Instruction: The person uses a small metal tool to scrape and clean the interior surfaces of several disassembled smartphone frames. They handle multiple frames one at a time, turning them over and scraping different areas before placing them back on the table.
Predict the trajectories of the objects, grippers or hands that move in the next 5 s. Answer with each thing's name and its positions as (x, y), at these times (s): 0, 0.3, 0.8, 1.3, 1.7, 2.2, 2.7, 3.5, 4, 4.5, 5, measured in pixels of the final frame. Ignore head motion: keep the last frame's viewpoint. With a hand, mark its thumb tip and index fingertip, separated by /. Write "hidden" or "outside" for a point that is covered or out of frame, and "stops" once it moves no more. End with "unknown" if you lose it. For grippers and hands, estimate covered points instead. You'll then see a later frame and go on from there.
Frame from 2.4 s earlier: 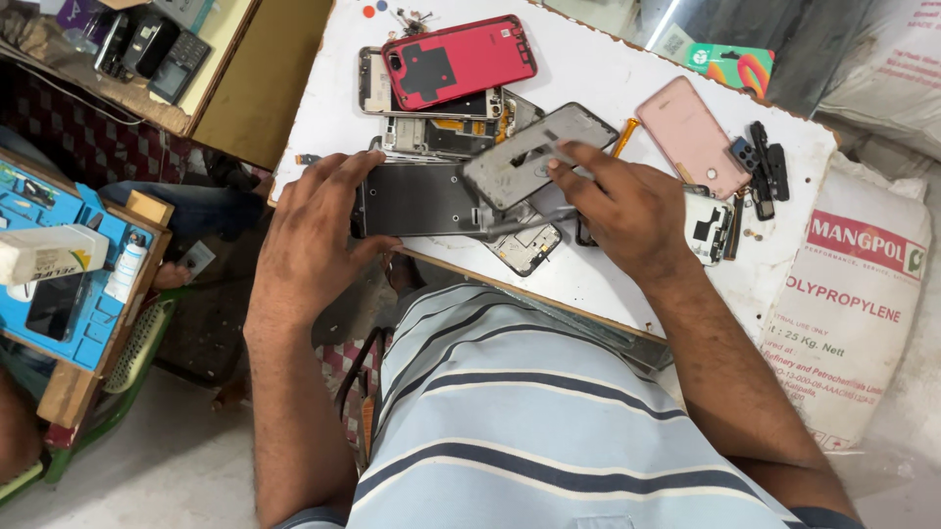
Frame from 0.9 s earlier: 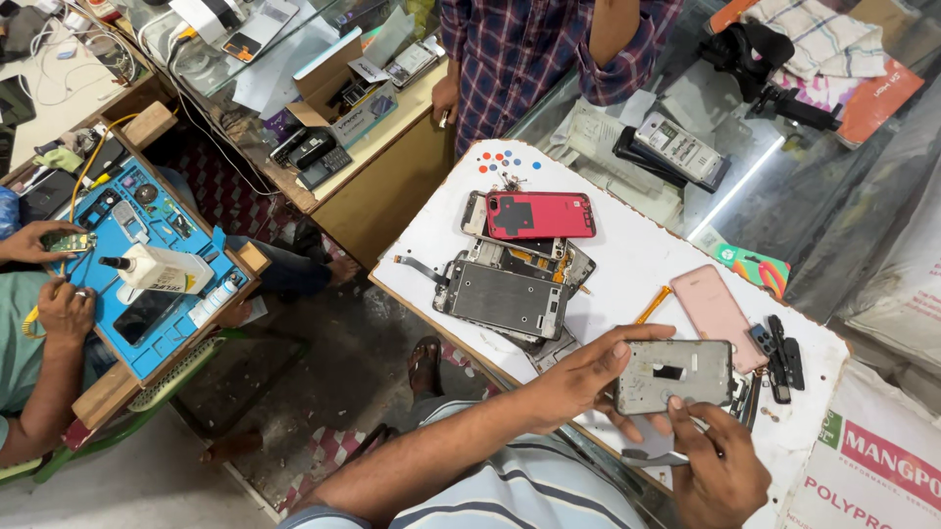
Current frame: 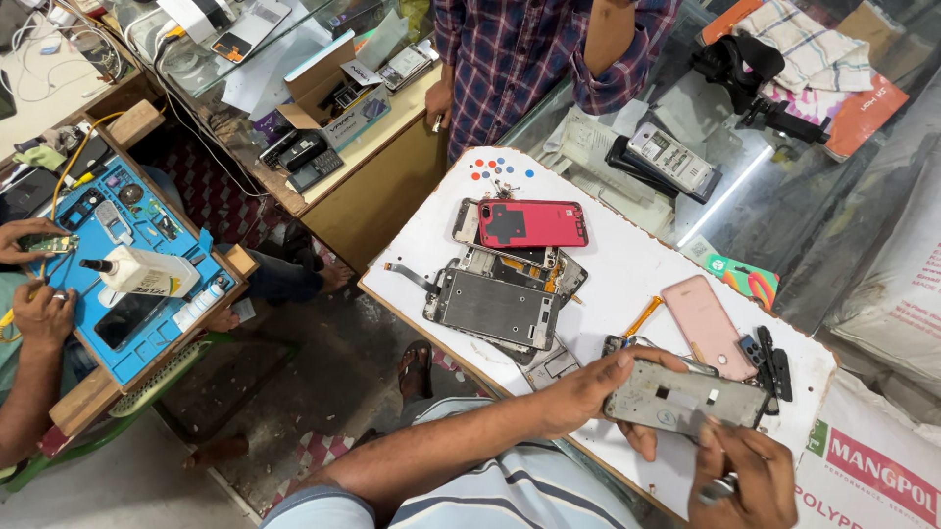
grey metal phone frame: (685, 401) (689, 418) (687, 423) (685, 415) (678, 411) (670, 376) (659, 346) (671, 341) (673, 345) (676, 332) (683, 343)
small grey scraping tool: (719, 488) (805, 490) (766, 478) (765, 471) (752, 459) (769, 459) (723, 399) (617, 349) (627, 357) (668, 348) (607, 367)
left hand: (621, 353)/(676, 374) (635, 373)/(681, 387) (639, 378)/(690, 388) (640, 370)/(688, 379) (629, 368)/(685, 372) (603, 326)/(656, 338) (586, 295)/(639, 314) (606, 302)/(658, 310) (600, 299)/(654, 306) (603, 307)/(651, 294) (602, 305)/(663, 304)
right hand: (709, 435)/(716, 430) (786, 443)/(772, 434) (767, 428)/(755, 433) (762, 420)/(752, 429) (749, 414)/(743, 414) (748, 400)/(752, 395) (717, 408)/(733, 368) (645, 399)/(642, 364) (642, 394)/(648, 371) (659, 399)/(660, 360) (622, 412)/(620, 375)

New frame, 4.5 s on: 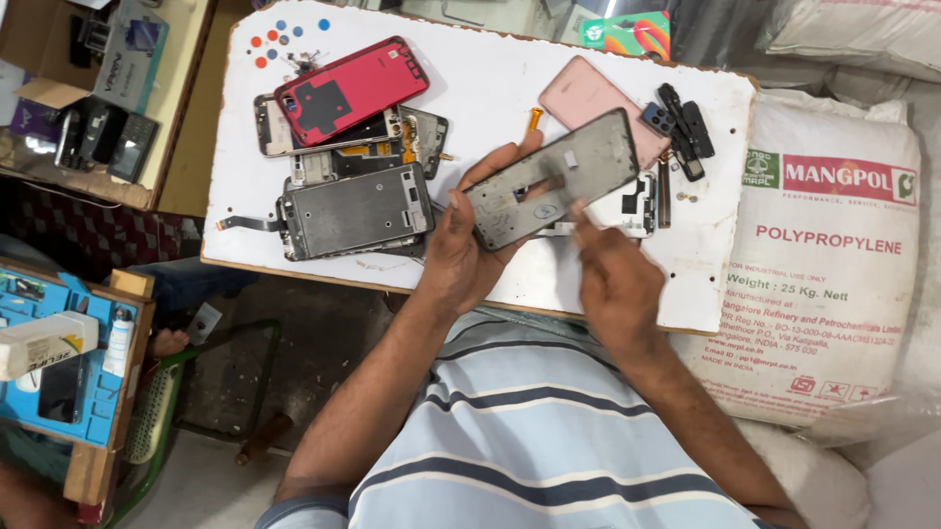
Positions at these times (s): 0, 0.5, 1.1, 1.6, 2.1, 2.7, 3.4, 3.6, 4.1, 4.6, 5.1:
grey metal phone frame: (551, 179) (554, 194) (597, 225) (605, 228) (556, 196) (550, 203) (557, 192) (548, 181) (584, 210) (585, 207) (584, 201)
small grey scraping tool: (566, 194) (510, 248) (537, 241) (547, 253) (523, 261) (546, 235) (594, 214) (597, 222) (538, 266) (606, 212) (592, 216)
left hand: (452, 196)/(514, 146) (441, 199)/(523, 154) (467, 272)/(563, 212) (476, 216)/(549, 228) (429, 193)/(502, 200) (436, 193)/(495, 196) (444, 202)/(506, 160) (445, 216)/(512, 155) (477, 212)/(535, 197) (487, 220)/(550, 193) (490, 220)/(550, 189)
right hand: (581, 252)/(558, 214) (549, 284)/(523, 252) (564, 272)/(548, 245) (565, 279)/(554, 252) (557, 300)/(538, 269) (581, 281)/(557, 247) (624, 265)/(610, 246) (618, 275)/(605, 251) (584, 289)/(564, 264) (625, 250)/(612, 219) (615, 259)/(595, 222)

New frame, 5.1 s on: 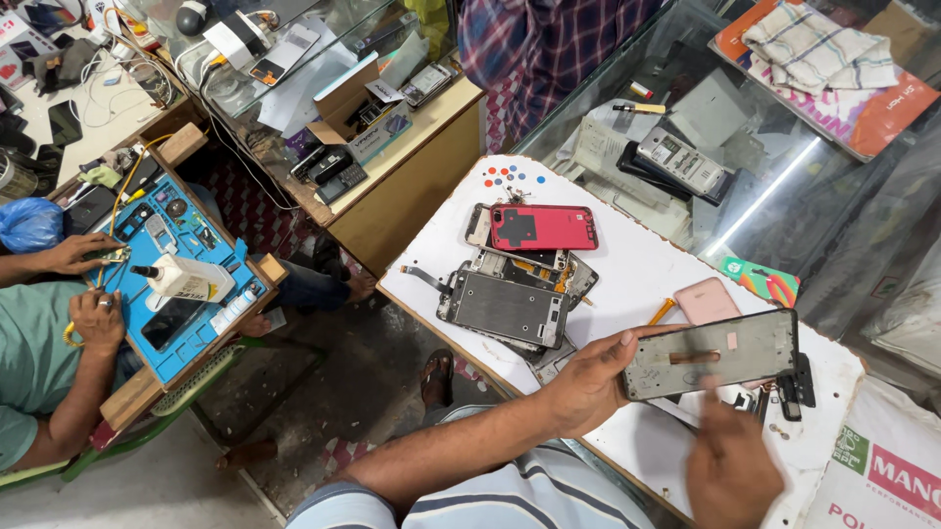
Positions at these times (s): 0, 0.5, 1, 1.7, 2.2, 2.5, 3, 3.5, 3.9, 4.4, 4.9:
grey metal phone frame: (710, 354) (712, 355) (707, 359) (705, 392) (706, 365) (689, 364) (683, 364) (665, 369) (646, 364) (645, 366) (639, 385)
small grey scraping tool: (703, 372) (667, 375) (755, 371) (633, 403) (707, 386) (666, 386) (690, 380) (680, 375) (666, 374) (644, 375) (642, 370)
left hand: (628, 332)/(679, 333) (623, 328)/(675, 331) (624, 334)/(675, 336) (633, 351)/(659, 362) (644, 363)/(657, 354) (649, 367)/(656, 354) (648, 369)/(666, 339) (649, 366)/(654, 345) (624, 344)/(642, 344) (623, 343)/(643, 327) (607, 332)/(642, 328)
right hand: (708, 418)/(707, 376) (687, 429)/(684, 391) (743, 415)/(761, 386) (674, 447)/(652, 411) (708, 435)/(715, 398) (676, 431)/(682, 394) (693, 427)/(703, 390) (679, 419)/(694, 386) (669, 422)/(686, 383) (658, 423)/(667, 384) (662, 425)/(663, 374)

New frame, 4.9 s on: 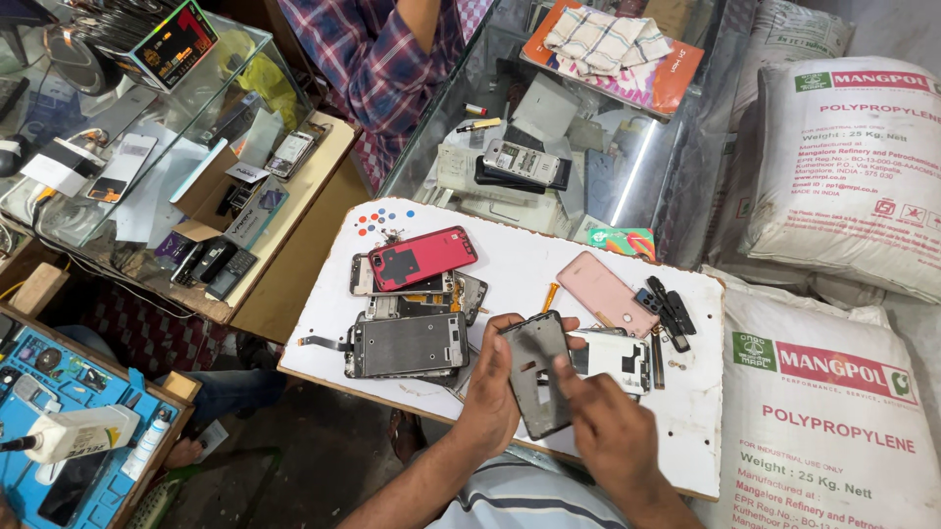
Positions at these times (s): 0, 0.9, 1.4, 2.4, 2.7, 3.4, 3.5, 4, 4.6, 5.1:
small grey scraping tool: (547, 357) (547, 350) (546, 363) (581, 349) (556, 357) (547, 359) (545, 352) (525, 367) (541, 349) (531, 357)
left hand: (494, 336)/(530, 320) (494, 333)/(535, 302) (498, 338)/(544, 308) (497, 329)/(541, 301) (505, 333)/(551, 307) (500, 333)/(549, 311) (498, 334)/(547, 311) (482, 330)/(529, 300) (472, 328)/(529, 300) (473, 329)/(531, 305)
right hand: (582, 400)/(562, 355) (575, 386)/(564, 387) (572, 392)/(563, 359) (593, 385)/(591, 349) (584, 396)/(571, 355) (580, 402)/(560, 362) (576, 399)/(560, 371) (565, 409)/(547, 370) (570, 397)/(555, 373) (566, 401)/(548, 369)

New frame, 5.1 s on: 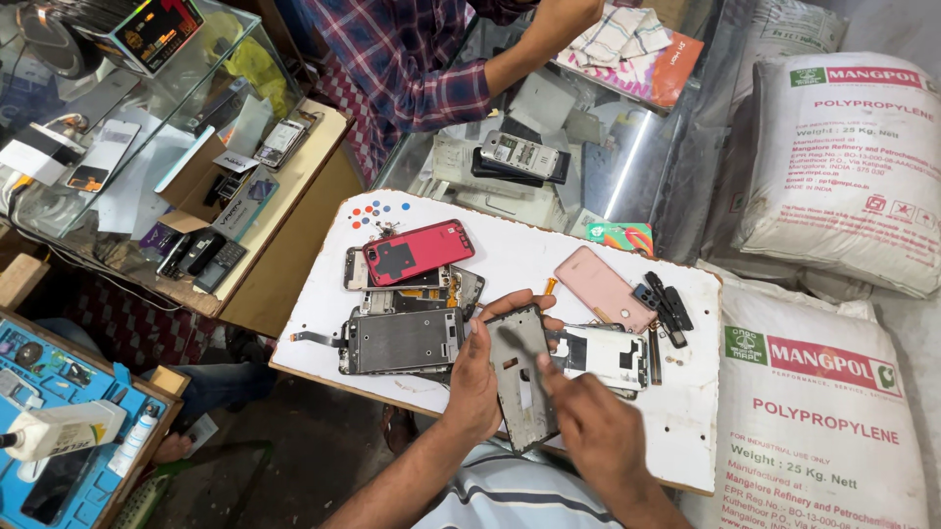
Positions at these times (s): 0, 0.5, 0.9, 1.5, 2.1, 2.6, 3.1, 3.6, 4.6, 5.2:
grey metal phone frame: (520, 376) (523, 377) (521, 381) (525, 380) (526, 365) (527, 358) (523, 366) (515, 364) (520, 370) (511, 359)
small grey scraping tool: (526, 351) (519, 359) (541, 337) (546, 356) (550, 358) (549, 356) (558, 329) (552, 318) (556, 331) (542, 341)
left hand: (469, 323)/(527, 299) (475, 318)/(531, 296) (483, 328)/(534, 300) (497, 316)/(547, 296) (499, 320)/(551, 293) (485, 315)/(539, 284) (466, 327)/(529, 284) (459, 325)/(516, 284) (471, 328)/(529, 295) (449, 325)/(512, 286)
right hand: (561, 395)/(543, 363) (552, 396)/(538, 356) (566, 380)/(559, 344) (571, 386)/(557, 351) (572, 381)/(565, 354) (569, 382)/(556, 356) (577, 369)/(577, 371) (574, 367)/(567, 334) (578, 381)/(560, 349) (564, 378)/(556, 364)

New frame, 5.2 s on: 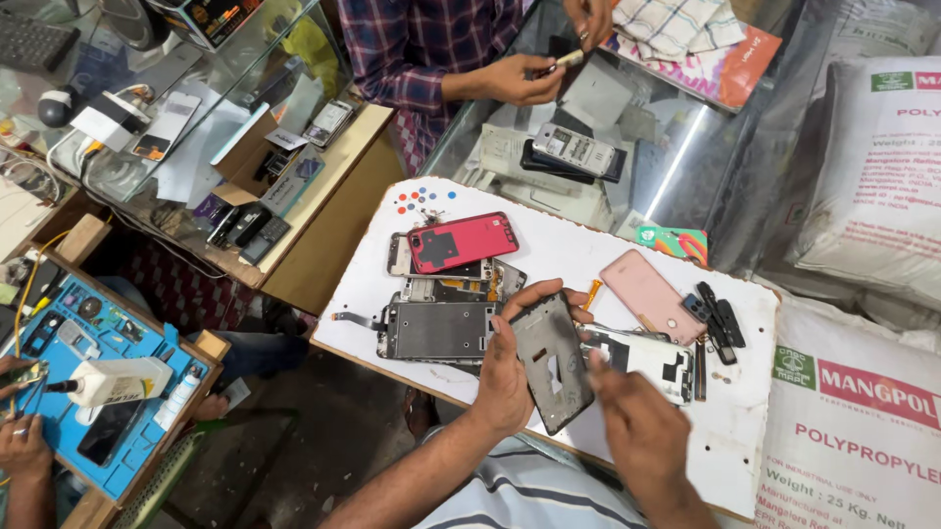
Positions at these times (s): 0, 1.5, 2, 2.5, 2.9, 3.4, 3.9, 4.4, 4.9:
grey metal phone frame: (553, 361) (568, 340) (574, 336) (547, 298) (558, 319) (544, 331) (540, 347) (506, 324) (487, 342)
small grey scraping tool: (582, 347) (612, 311) (596, 320) (554, 353) (584, 327) (541, 359) (546, 377) (576, 365) (545, 395)
left hand: (495, 320)/(559, 288) (514, 287)/(592, 256) (524, 278)/(608, 263) (491, 228)/(571, 222) (512, 242)/(599, 244) (503, 264)/(566, 253) (514, 274)/(549, 264) (473, 276)/(495, 240) (452, 323)/(458, 257)
right hand: (601, 387)/(595, 371) (636, 365)/(625, 326) (621, 366)/(615, 325) (606, 390)/(582, 359) (623, 366)/(602, 333) (594, 394)/(569, 361) (592, 415)/(563, 374) (610, 398)/(604, 403) (575, 430)/(563, 396)

